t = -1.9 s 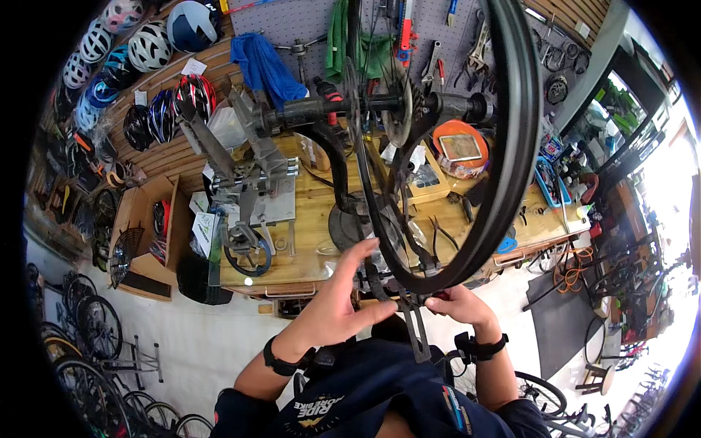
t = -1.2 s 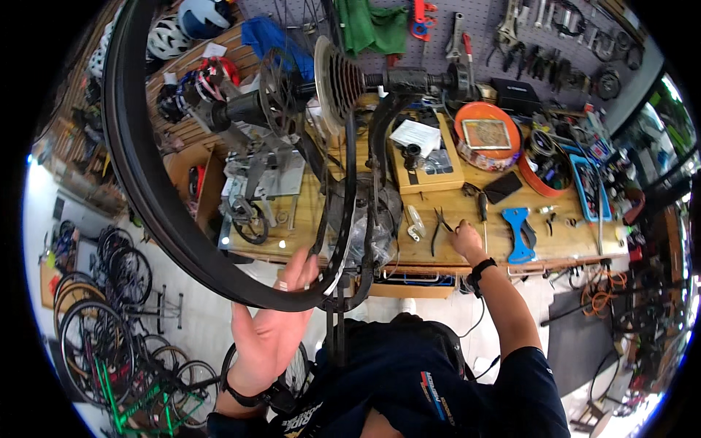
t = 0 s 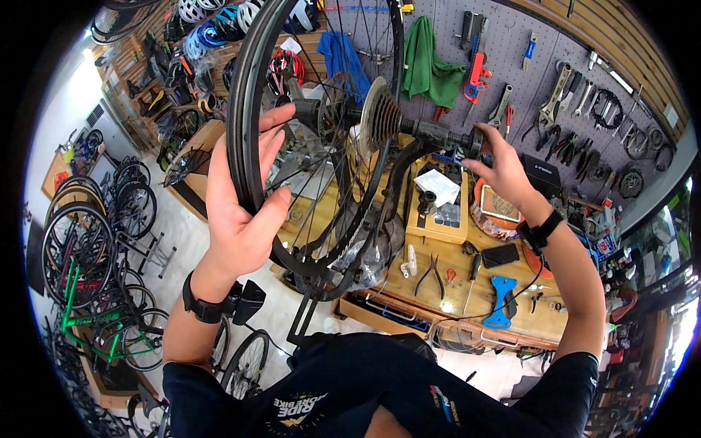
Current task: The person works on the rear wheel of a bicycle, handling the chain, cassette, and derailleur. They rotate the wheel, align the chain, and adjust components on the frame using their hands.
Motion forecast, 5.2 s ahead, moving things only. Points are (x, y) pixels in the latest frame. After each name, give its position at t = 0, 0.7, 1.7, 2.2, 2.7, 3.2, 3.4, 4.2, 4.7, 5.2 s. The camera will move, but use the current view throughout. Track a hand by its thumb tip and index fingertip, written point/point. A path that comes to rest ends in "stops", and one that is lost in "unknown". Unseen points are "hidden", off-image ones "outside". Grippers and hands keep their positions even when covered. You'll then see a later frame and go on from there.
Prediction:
black rear bicycle wheel with cassette: (350, 115) (352, 115) (353, 116) (338, 114) (389, 119) (406, 121) (411, 118) (600, 316) hidden (558, 437)
black truing stand knob: (282, 106) (282, 106) (282, 106) (282, 106) (283, 108) (295, 106) (302, 107) hidden hidden hidden
left hand: (283, 186)/(260, 108) (278, 182)/(267, 102) (290, 184)/(278, 113) (302, 189)/(287, 119) (280, 104)/(287, 85) (286, 92)/(305, 100) (298, 83)/(303, 112) (285, 94)/(299, 93) (247, 183)/(248, 175) (380, 298)/(370, 293)
right hand: (466, 158)/(478, 125) (469, 143)/(471, 137) (480, 143)/(478, 128) outside/(337, 5) outside/(316, 7) outside outside unknown

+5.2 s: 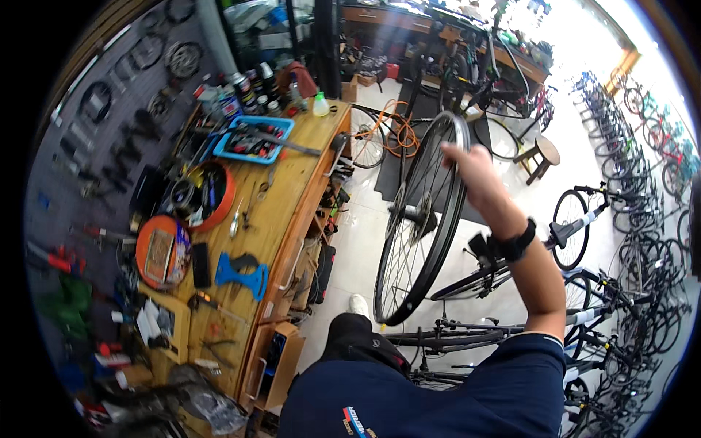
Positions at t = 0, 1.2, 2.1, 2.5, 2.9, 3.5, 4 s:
black rear bicycle wheel with cassette: (416, 217) (500, 127) (526, 93) (535, 82) (544, 76) stops
rear derailleur: hidden hidden (533, 104) (533, 104) (526, 117) (536, 103) (535, 103)
left hand: (231, 410)/(231, 413) (516, 165)/(513, 158) (534, 108)/(530, 99) (542, 93)/(538, 85) (551, 82)/(545, 77) (549, 86)/(544, 80) (544, 73)/(540, 69)
right hand: (444, 146)/(448, 164) (516, 106)/(512, 113) (535, 109)/(535, 122) (522, 116)/(522, 127) (509, 135)/(513, 139) (521, 120)/(525, 126) (521, 118)/(526, 126)

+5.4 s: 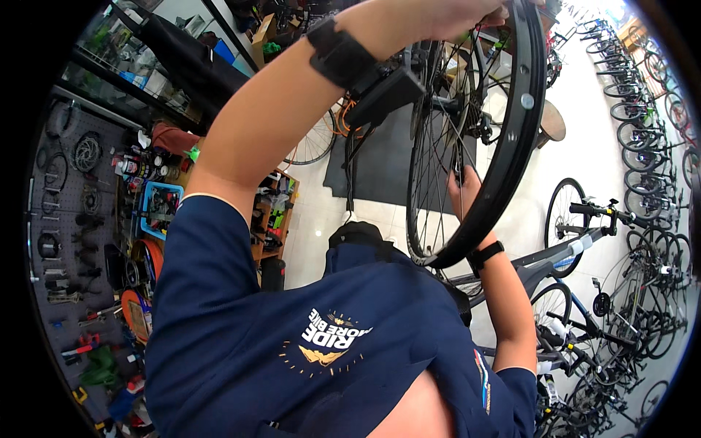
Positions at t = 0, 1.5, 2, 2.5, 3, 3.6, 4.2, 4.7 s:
black rear bicycle wheel with cassette: (451, 107) (433, 75) (454, 71) (453, 97) (436, 95) (446, 90) (445, 99) (430, 72)
rear derailleur: (464, 153) (462, 155) (460, 164) (459, 172) (459, 163) (465, 150) (470, 138) (470, 138)
left hand: outside/(542, 16) outside/(516, 9) (488, 51)/(468, 61) (509, 55)/(490, 62) (537, 37)/(521, 45) outside outside outside
right hand: (451, 173)/(459, 178) (449, 182)/(461, 186) (450, 193)/(457, 182) (448, 189)/(462, 191) (451, 180)/(461, 184) (451, 180)/(464, 183) (547, 140)/(512, 133) (516, 86)/(512, 65)

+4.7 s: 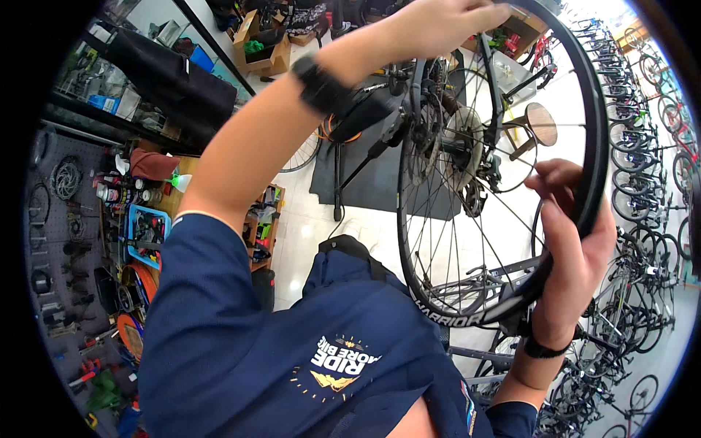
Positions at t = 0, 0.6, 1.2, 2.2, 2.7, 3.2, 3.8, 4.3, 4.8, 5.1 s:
black rear bicycle wheel with cassette: (455, 148) (454, 121) (531, 177) (573, 168) (565, 170) (564, 186) (528, 166) (466, 116) (475, 95) (489, 98)
rear derailleur: (475, 194) (475, 194) hidden (465, 179) (453, 180) (464, 179) (466, 173) (470, 191) (471, 190) (487, 180)
left hand: (497, 13)/(493, 25) (466, 304)/(492, 249) (485, 275)/(523, 184) (575, 194)/(555, 119) (582, 125)/(563, 94) (592, 112)/(577, 112) (577, 61)/(564, 74) (590, 48)/(567, 74) (589, 12)/(600, 37) (590, 7)/(605, 39)
right hand: (551, 207)/(553, 173) (561, 213)/(563, 198) (527, 216)/(537, 151) (447, 208)/(452, 210) (440, 211)/(442, 204) (446, 209)/(453, 211) (447, 208)/(452, 211) (458, 219)/(458, 220) (458, 213)/(462, 216) (499, 202)/(490, 213)

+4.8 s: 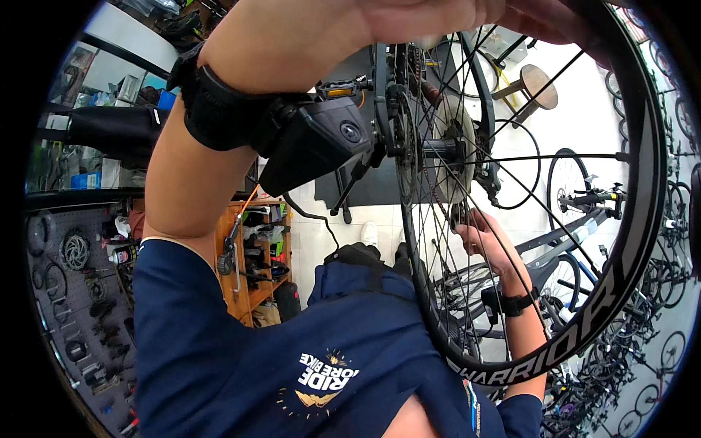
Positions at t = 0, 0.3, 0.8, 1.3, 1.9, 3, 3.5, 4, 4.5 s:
black rear bicycle wheel with cassette: (438, 149) (457, 163) (460, 199) (420, 223) (492, 253) (602, 235) (597, 246) (557, 257) (537, 246)
right hand: (458, 226)/(463, 227) (500, 216)/(492, 228) (476, 362)/(504, 325) (568, 291)/(569, 256) (655, 200)/(595, 179) (448, 76)/(455, 79) (450, 80)/(454, 79) (459, 80)/(466, 88) (462, 81)/(470, 96)

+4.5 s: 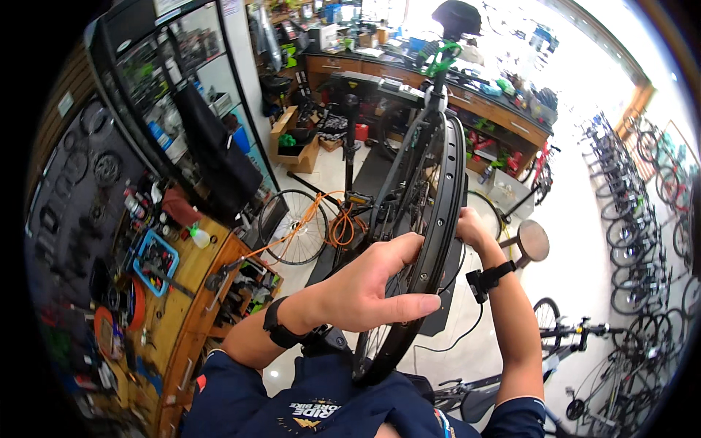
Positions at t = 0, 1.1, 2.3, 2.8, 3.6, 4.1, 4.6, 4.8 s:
black rear bicycle wheel with cassette: (405, 246) (386, 233) (455, 222) (419, 217) (397, 238) (400, 216) (397, 225) (402, 223)
left hand: (427, 306)/(436, 269) (421, 314)/(438, 274) (430, 281)/(415, 267) (412, 285)/(394, 260) (419, 283)/(424, 302) (442, 221)/(420, 244) (424, 241)/(415, 262) (435, 253)/(429, 272)
right hand: (437, 212)/(443, 226) (440, 219)/(449, 227) (424, 218)/(431, 238) (424, 231)/(436, 250) (472, 177)/(466, 181) (471, 157)/(466, 162) (469, 162)/(464, 167) (472, 165)/(464, 167)

